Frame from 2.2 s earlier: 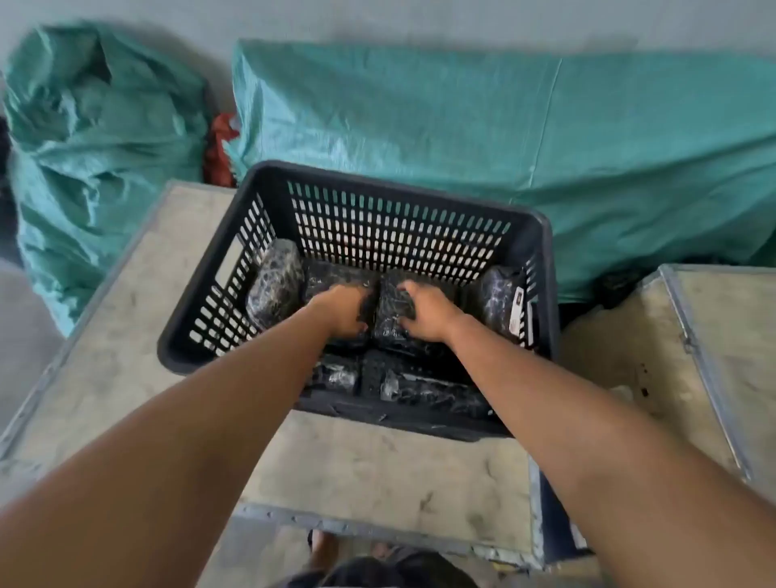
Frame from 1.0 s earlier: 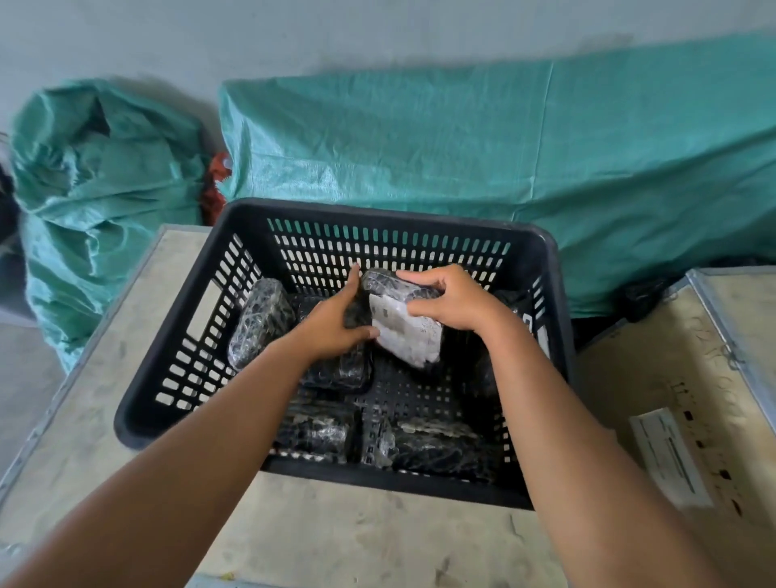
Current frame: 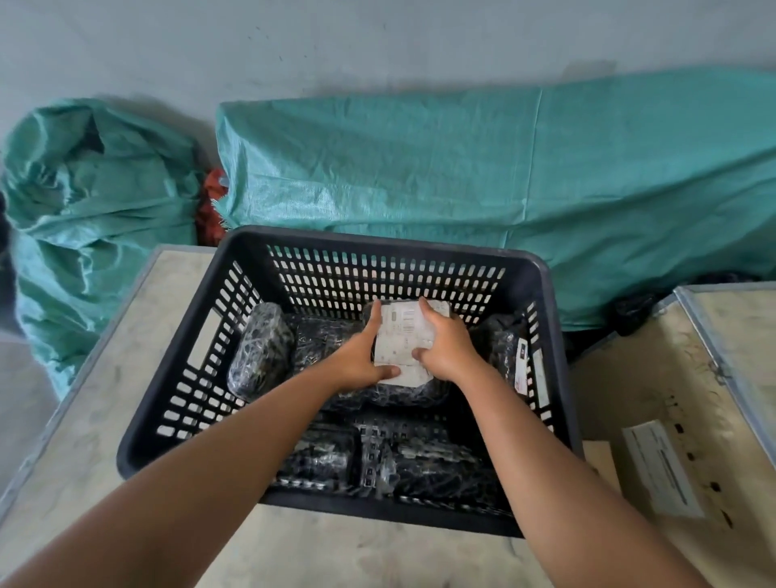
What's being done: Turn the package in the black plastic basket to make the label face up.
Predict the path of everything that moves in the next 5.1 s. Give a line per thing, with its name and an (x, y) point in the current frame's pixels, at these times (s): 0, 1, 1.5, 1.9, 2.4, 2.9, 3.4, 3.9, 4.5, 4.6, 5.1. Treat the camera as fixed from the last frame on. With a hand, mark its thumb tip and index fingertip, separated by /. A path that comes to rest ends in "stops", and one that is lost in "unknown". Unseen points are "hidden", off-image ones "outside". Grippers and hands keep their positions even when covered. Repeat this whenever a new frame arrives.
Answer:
black plastic-wrapped package: (407, 352) (421, 375) (440, 410) (440, 410) (440, 410) (440, 410) (440, 410) hidden hidden hidden hidden
dark gray mailer package: (506, 352) (506, 352) (470, 393) (478, 396) (516, 362) (480, 369) (436, 355) (426, 352) (427, 365) (427, 378) (410, 449)
left hand: (400, 374)/(377, 299) (397, 390)/(394, 340) (394, 393)/(393, 340) (395, 399)/(396, 347) (464, 400)/(441, 301) (398, 314)/(390, 250) (405, 324)/(409, 287) (408, 363)/(391, 310) (409, 355)/(397, 311) (409, 352)/(407, 318) (397, 480)/(430, 435)
right hand: (414, 355)/(422, 297) (440, 316)/(453, 281) (446, 363)/(465, 318) (452, 361)/(462, 325) (499, 294)/(523, 265) (479, 331)/(524, 276) (432, 365)/(461, 297) (425, 367)/(438, 320) (442, 370)/(451, 321) (452, 383)/(446, 339) (460, 467)/(442, 442)

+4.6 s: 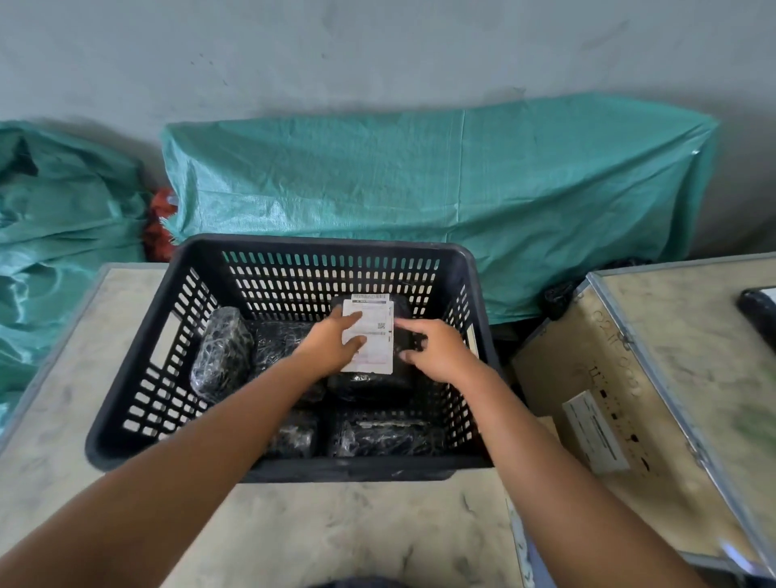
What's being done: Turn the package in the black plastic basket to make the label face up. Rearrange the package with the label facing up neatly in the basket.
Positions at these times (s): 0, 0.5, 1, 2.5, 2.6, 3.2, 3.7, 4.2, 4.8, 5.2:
dark gray mailer package: (370, 339) (353, 380) (353, 380) (353, 380) (353, 380) (353, 380) hidden hidden hidden hidden
black plastic-wrapped package: (386, 436) (388, 424) (386, 406) (373, 327) (372, 330) (376, 326) stops
left hand: (362, 338)/(359, 309) (356, 446)/(385, 406) (359, 403)/(385, 370) (355, 350)/(350, 302) (351, 349)/(350, 308) (353, 344)/(356, 304) (266, 327)/(269, 292) (156, 371)/(166, 334) stops
right hand: (401, 360)/(393, 323) (412, 430)/(395, 410) (414, 404)/(400, 371) (380, 337)/(395, 295) (379, 341)/(394, 301) (385, 337)/(400, 305) (330, 340)/(325, 318) (277, 389)/(266, 353) (316, 387)/(261, 354) (291, 369)/(258, 342)

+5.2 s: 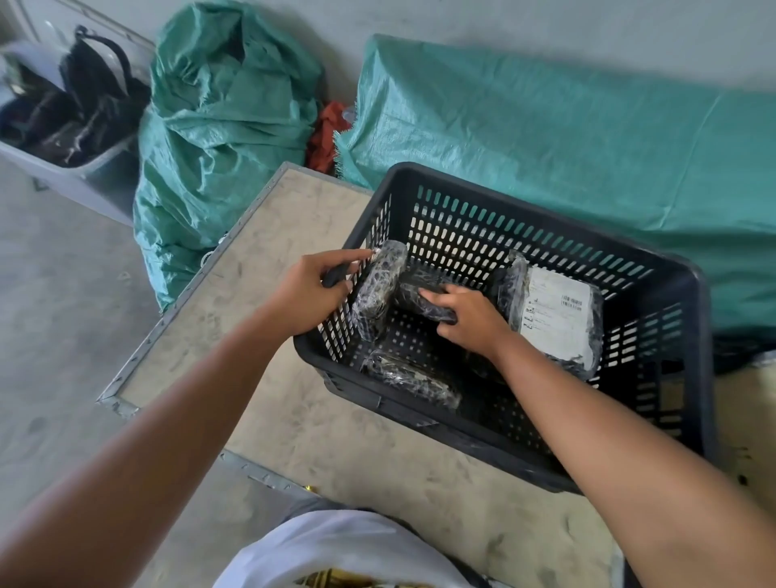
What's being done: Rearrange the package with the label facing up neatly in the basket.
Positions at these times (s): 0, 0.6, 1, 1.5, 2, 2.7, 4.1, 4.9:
black plastic-wrapped package: (430, 295) (460, 310) (524, 296) (481, 269) (452, 292) (441, 312) (442, 332) (442, 332)
black plastic-wrapped package: (378, 290) (378, 290) (378, 290) (378, 290) (378, 290) (378, 290) (384, 288) (433, 285)
left hand: (344, 282)/(368, 250) (353, 280)/(374, 248) (461, 296)/(477, 281) (443, 258)/(462, 242) (427, 318)/(440, 258) (415, 312)/(417, 296) (347, 283)/(358, 222) (363, 273)/(371, 220)
right hand: (443, 326)/(421, 288) (491, 288)/(471, 258) (580, 257)/(547, 224) (488, 295)/(516, 247) (456, 319)/(474, 270) (464, 328)/(458, 323) (369, 297)/(376, 257) (452, 284)/(446, 246)

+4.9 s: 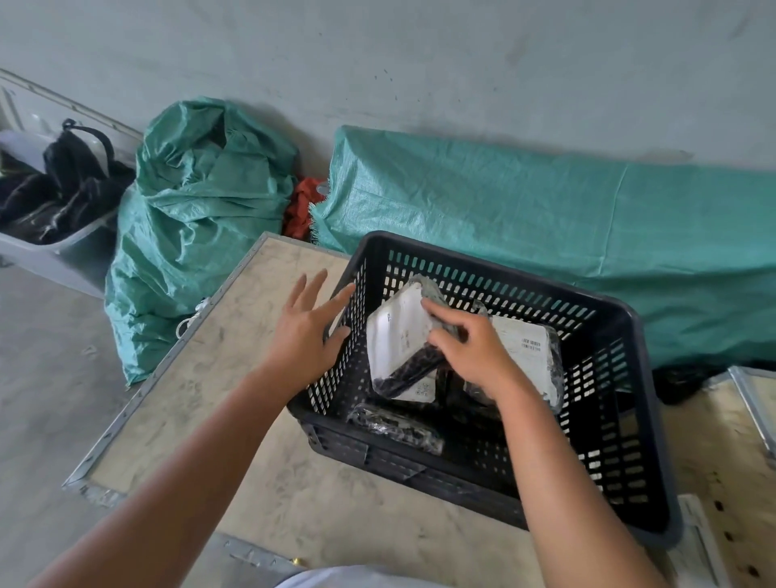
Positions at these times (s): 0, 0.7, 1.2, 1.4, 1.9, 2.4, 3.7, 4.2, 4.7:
black plastic-wrapped package: (407, 337) (461, 318) (435, 326) (430, 339) (431, 336) (433, 340) (456, 366) stops
black plastic-wrapped package: (395, 428) (395, 428) (395, 428) (395, 428) (395, 428) (395, 428) (402, 409) (424, 391) (450, 329)
left hand: (344, 330)/(349, 283) (412, 316)/(426, 290) (406, 333)/(416, 301) (411, 381)/(412, 318) (401, 378)/(400, 320) (407, 374)/(401, 311) (368, 403)/(393, 367) (395, 367)/(427, 349) (427, 286)/(459, 269)
right hand: (424, 335)/(416, 302) (506, 304)/(509, 260) (429, 350)/(448, 302) (427, 360)/(446, 317) (424, 370)/(444, 331) (429, 362)/(449, 329) (428, 422)/(413, 393) (455, 385)/(443, 374) (477, 355)/(485, 314)

